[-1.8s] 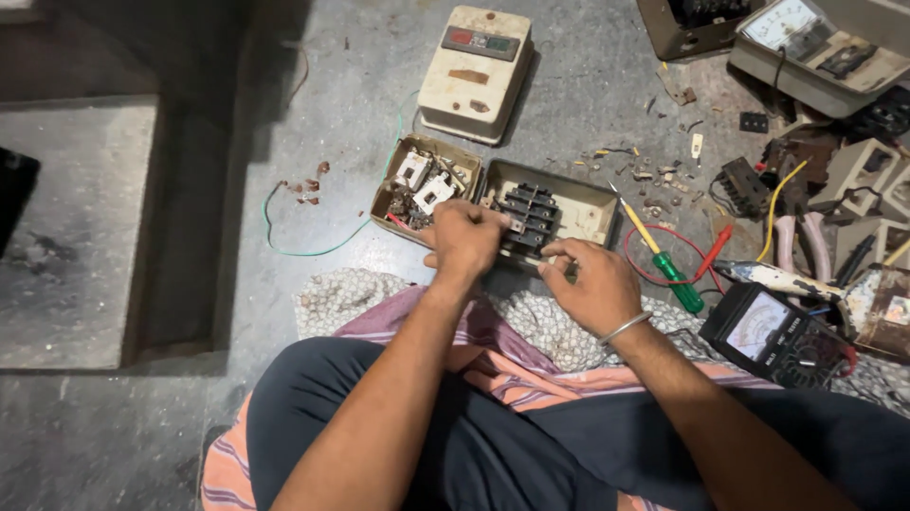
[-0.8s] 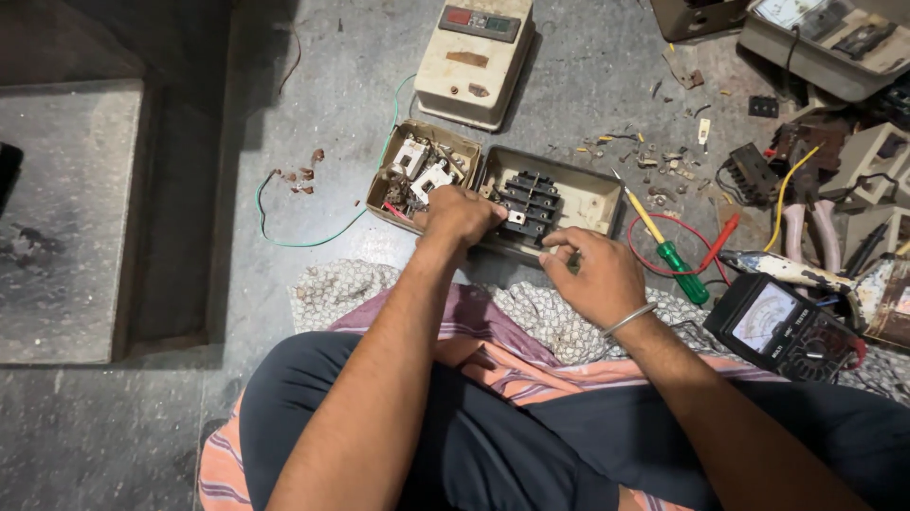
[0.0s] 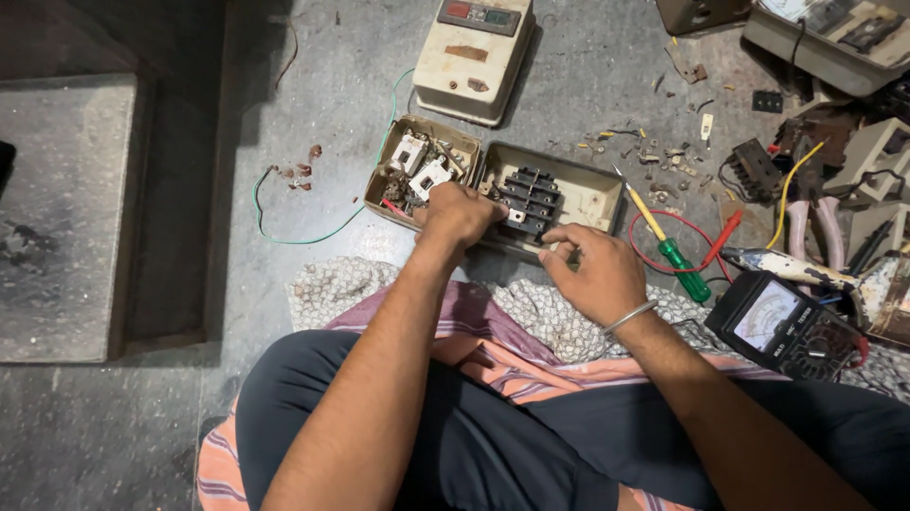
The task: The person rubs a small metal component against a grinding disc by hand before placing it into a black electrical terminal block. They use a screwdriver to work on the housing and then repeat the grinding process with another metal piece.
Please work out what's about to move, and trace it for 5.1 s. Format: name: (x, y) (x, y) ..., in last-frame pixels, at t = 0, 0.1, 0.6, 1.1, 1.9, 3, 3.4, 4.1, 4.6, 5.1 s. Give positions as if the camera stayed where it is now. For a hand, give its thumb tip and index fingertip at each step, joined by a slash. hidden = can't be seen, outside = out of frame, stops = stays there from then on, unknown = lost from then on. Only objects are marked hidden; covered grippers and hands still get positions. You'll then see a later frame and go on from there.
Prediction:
small metal contact plate with hole: (516, 216) (516, 215) (513, 215) (510, 214) (515, 214) (509, 193) (515, 200) (520, 200) (520, 204) (524, 216)
broken green grinding disc with yellow label: (574, 258) (574, 258) (574, 258) (573, 258) (570, 256) (571, 256) (570, 252) (571, 252) (593, 230) (583, 229)
left hand: (506, 212)/(486, 218) (506, 211)/(487, 217) (501, 212)/(492, 213) (503, 208)/(494, 212) (502, 212)/(490, 217) (490, 187)/(487, 185) (501, 196)/(498, 196) (507, 199)/(499, 203) (506, 201)/(490, 204) (510, 212)/(487, 205)
right hand: (545, 255)/(548, 239) (544, 254)/(549, 239) (545, 253)/(548, 239) (545, 253)/(547, 239) (545, 251)/(546, 235) (541, 250)/(545, 234) (541, 250)/(545, 234) (542, 251)/(546, 235) (561, 221)/(559, 210) (552, 229)/(556, 206)

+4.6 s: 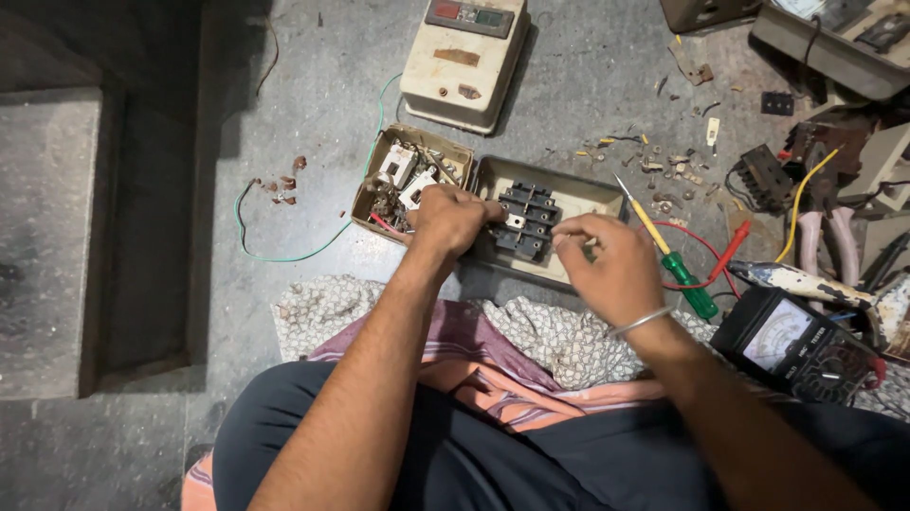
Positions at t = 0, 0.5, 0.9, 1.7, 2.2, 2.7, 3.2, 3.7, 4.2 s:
small metal contact plate with hole: (515, 220) (520, 233) (531, 235) (552, 239) (547, 239) stops
broken green grinding disc with yellow label: (593, 250) (582, 248) (585, 247) (626, 291) (611, 295) (610, 289) (630, 293) (766, 244) hidden
left hand: (500, 214)/(483, 218) (505, 227)/(481, 219) (495, 220)/(480, 235) (531, 224)/(518, 225) (527, 237)/(494, 215) (529, 239)/(491, 200) (483, 221)/(478, 199) (520, 185)/(504, 178) (528, 168)/(511, 167)
right hand: (558, 240)/(556, 228) (549, 249)/(553, 224) (557, 253)/(559, 228) (571, 240)/(566, 242) (564, 240)/(564, 242) (565, 238)/(566, 245) (578, 227)/(580, 237) (773, 166)/(773, 161) (700, 175)/(701, 167)

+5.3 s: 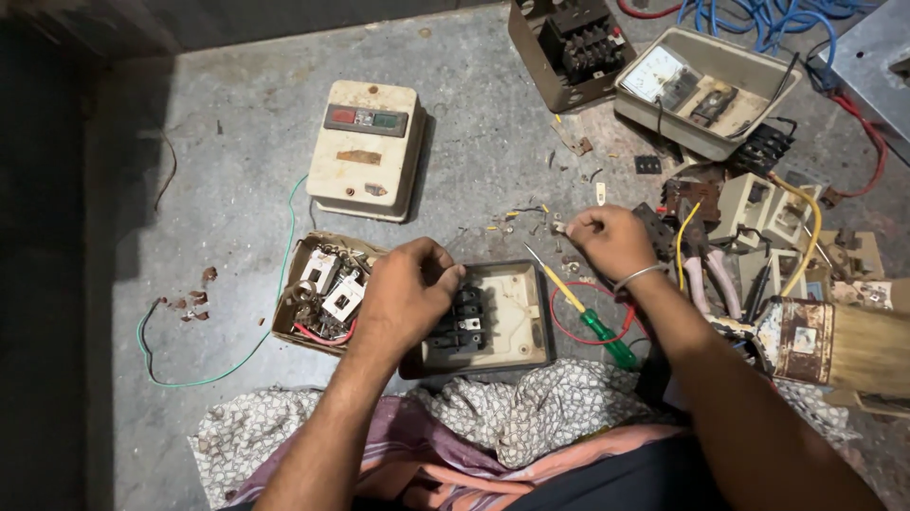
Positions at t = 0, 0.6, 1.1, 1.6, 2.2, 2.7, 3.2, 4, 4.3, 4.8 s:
small flat metal contact strip: (560, 227) (528, 236) (503, 259) (517, 243) (515, 245) (487, 239) (513, 255) (522, 266) (519, 268) (531, 283)
broken green grinding disc with yellow label: hidden (606, 281) (579, 309) (584, 297) (587, 306) (595, 255) (558, 244) (566, 248) (563, 253) (574, 254)
left hand: (460, 271)/(444, 273) (491, 268)/(485, 243) (493, 272)/(489, 250) (445, 253)/(440, 234) (498, 249)/(500, 249) (485, 243)/(499, 261) (507, 265)/(517, 265) (514, 271)/(521, 275) (509, 272)/(520, 273) (521, 283)/(529, 285)
right hand: (571, 228)/(574, 226) (546, 237)/(542, 243) (520, 254)/(517, 261) (534, 245)/(532, 253) (534, 246)/(528, 250) (611, 209)/(582, 205) (562, 215)/(567, 194) (560, 221)/(570, 188) (556, 230)/(569, 198) (569, 227)/(586, 197)

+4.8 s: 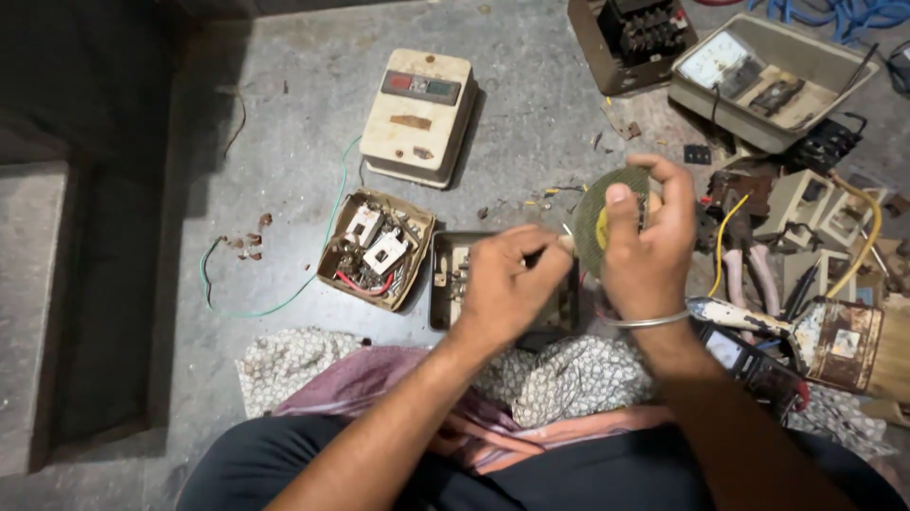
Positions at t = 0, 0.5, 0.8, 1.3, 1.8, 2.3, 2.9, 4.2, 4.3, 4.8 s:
small flat metal contact strip: (567, 243) (572, 246) (579, 246) (577, 255) (559, 231) (570, 257) (527, 224) (557, 258) (573, 271) (580, 285)
broken green grinding disc with yellow label: (613, 221) (619, 227) (626, 230) (622, 237) (604, 258) (613, 250) (619, 256) (604, 254) (616, 242) (615, 245)
left hand: (558, 243)/(565, 246) (564, 245)/(570, 249) (569, 249)/(578, 259) (566, 250)/(571, 276) (554, 237)/(560, 255) (562, 262)/(572, 278) (520, 238)/(543, 237) (548, 265)/(565, 272) (560, 274)/(571, 281) (569, 277)/(578, 286)
right hand: (611, 194)/(632, 167) (618, 198)/(637, 174) (623, 206)/(642, 182) (622, 208)/(639, 181) (607, 226)/(621, 196) (612, 221)/(626, 193) (625, 220)/(639, 192) (608, 220)/(632, 187) (617, 215)/(641, 186) (616, 213)/(641, 189)

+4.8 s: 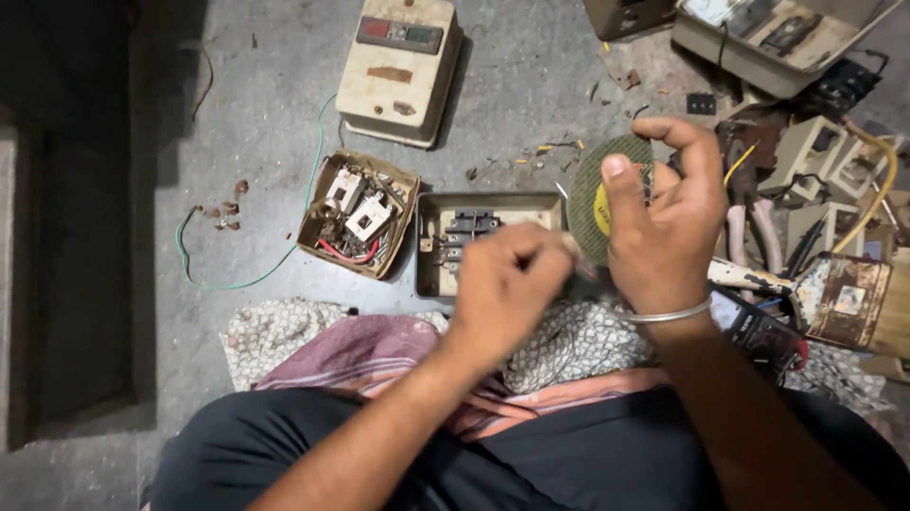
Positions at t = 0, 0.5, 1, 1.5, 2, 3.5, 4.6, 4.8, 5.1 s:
small flat metal contact strip: (572, 246) (522, 190) (532, 199) (521, 199) (512, 183) (513, 194) (519, 197) stops
broken green grinding disc with yellow label: (610, 200) (630, 192) (582, 186) (563, 189) (546, 210) (558, 205) (563, 200) stops
left hand: (559, 237)/(569, 247) (510, 199)/(532, 208) (527, 213)/(537, 210) (511, 201)/(525, 201) (497, 192)/(512, 190) (498, 195)/(511, 203) (503, 193)/(520, 201) (506, 195)/(519, 206) (506, 200)/(519, 209)
right hand: (611, 165)/(639, 136) (630, 169)/(654, 122) (570, 188)/(612, 125) (524, 237)/(550, 140) (517, 250)/(540, 161) (524, 243)/(545, 159) (528, 239)/(547, 154) (530, 233)/(549, 147) (529, 234)/(551, 148)

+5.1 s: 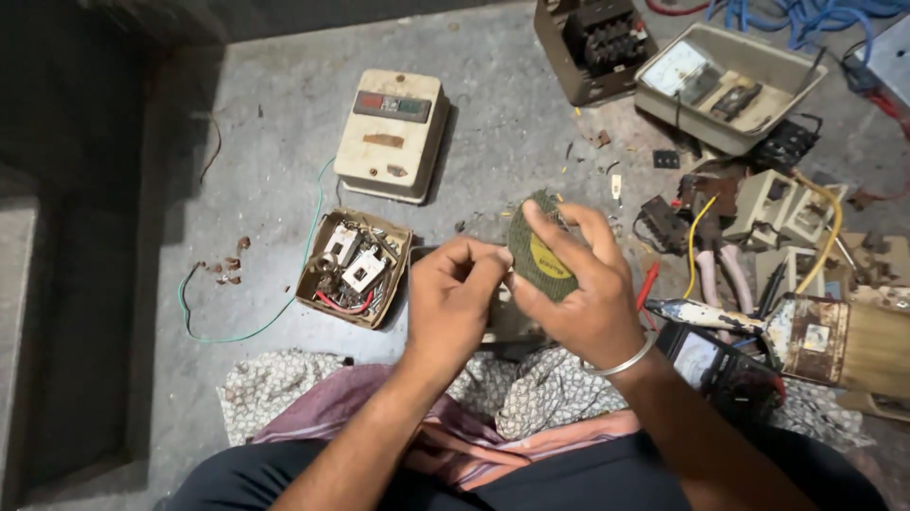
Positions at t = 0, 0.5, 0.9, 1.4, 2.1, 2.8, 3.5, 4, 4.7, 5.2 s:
small flat metal contact strip: (506, 255) (493, 244) (503, 248) (507, 252) (519, 244) (507, 247) (512, 246) (516, 261) (535, 279) (540, 283)
broken green grinding disc with yellow label: (545, 248) (536, 261) (548, 260) (551, 257) (621, 212) (566, 263) (565, 263) (553, 267) (568, 257) (577, 253)
left hand: (492, 253)/(504, 261) (481, 240)/(495, 250) (493, 252)/(507, 260) (491, 253)/(505, 265) (503, 251)/(515, 257) (493, 251)/(504, 247) (498, 257)/(510, 255) (507, 265)/(517, 268) (525, 278)/(532, 279) (532, 283)/(545, 287)
right hand: (514, 284)/(529, 209) (503, 294)/(523, 218) (515, 296)/(533, 218) (517, 295)/(535, 216) (613, 234)/(636, 169) (556, 240)/(575, 200) (563, 231)/(574, 207) (555, 234)/(561, 213) (564, 221)/(569, 203) (586, 215)/(588, 195)

